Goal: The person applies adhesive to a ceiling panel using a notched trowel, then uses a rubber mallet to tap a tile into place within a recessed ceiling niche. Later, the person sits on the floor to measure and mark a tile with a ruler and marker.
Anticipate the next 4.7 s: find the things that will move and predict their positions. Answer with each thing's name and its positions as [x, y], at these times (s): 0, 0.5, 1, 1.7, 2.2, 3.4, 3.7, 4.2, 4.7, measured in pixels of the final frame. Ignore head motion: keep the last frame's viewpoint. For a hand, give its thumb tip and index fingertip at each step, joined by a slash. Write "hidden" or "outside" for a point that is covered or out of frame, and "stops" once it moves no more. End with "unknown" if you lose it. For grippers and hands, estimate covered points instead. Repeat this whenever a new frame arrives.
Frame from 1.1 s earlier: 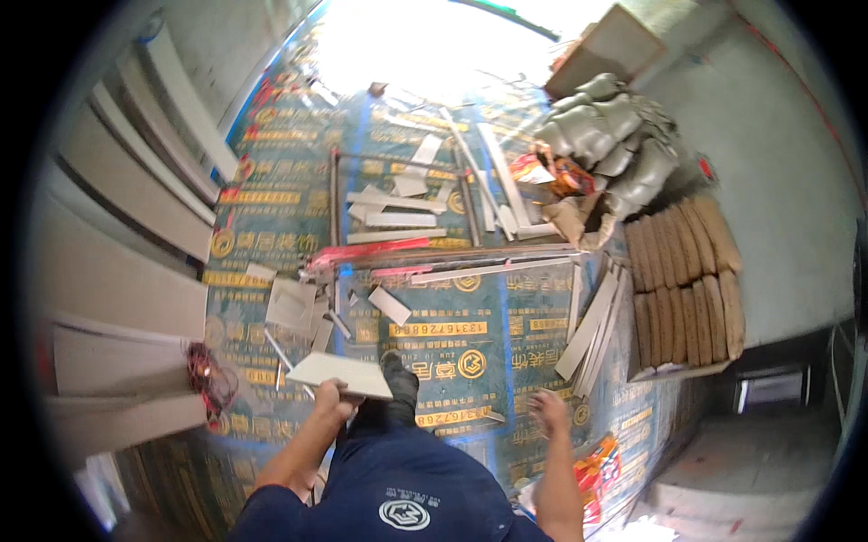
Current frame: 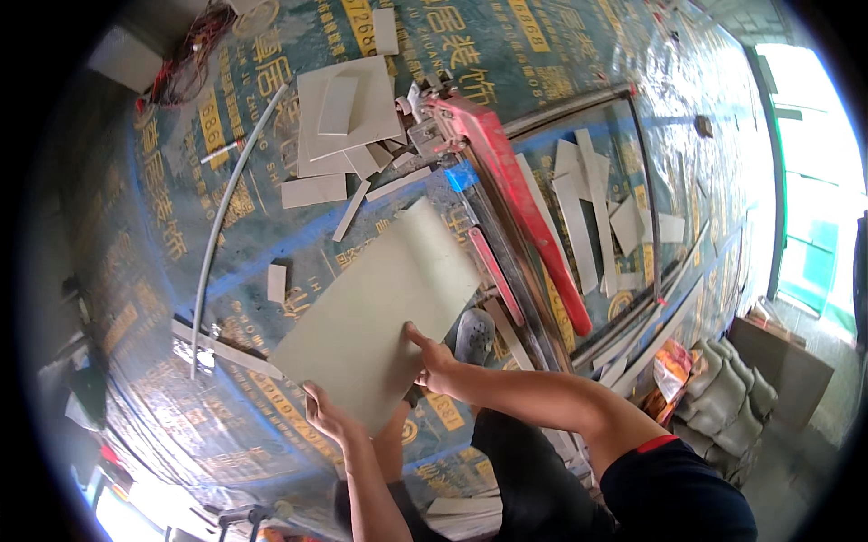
large beige rectangular tile: [376, 314] [410, 245] [416, 220] stops
red tile cutter lever handle: [519, 196] [519, 196] [519, 196] [519, 196] [519, 196] [554, 175] stops
left hand: [305, 381]/[319, 373] [333, 285]/[346, 281] [354, 239]/[365, 250] [349, 238]/[361, 244] [349, 239]/[357, 240] [349, 237]/[359, 236] stops
right hand: [408, 326]/[411, 346] [436, 272]/[426, 280] [445, 243]/[440, 241] [436, 247]/[434, 244] [550, 288]/[566, 265] [587, 308]/[597, 296] stops

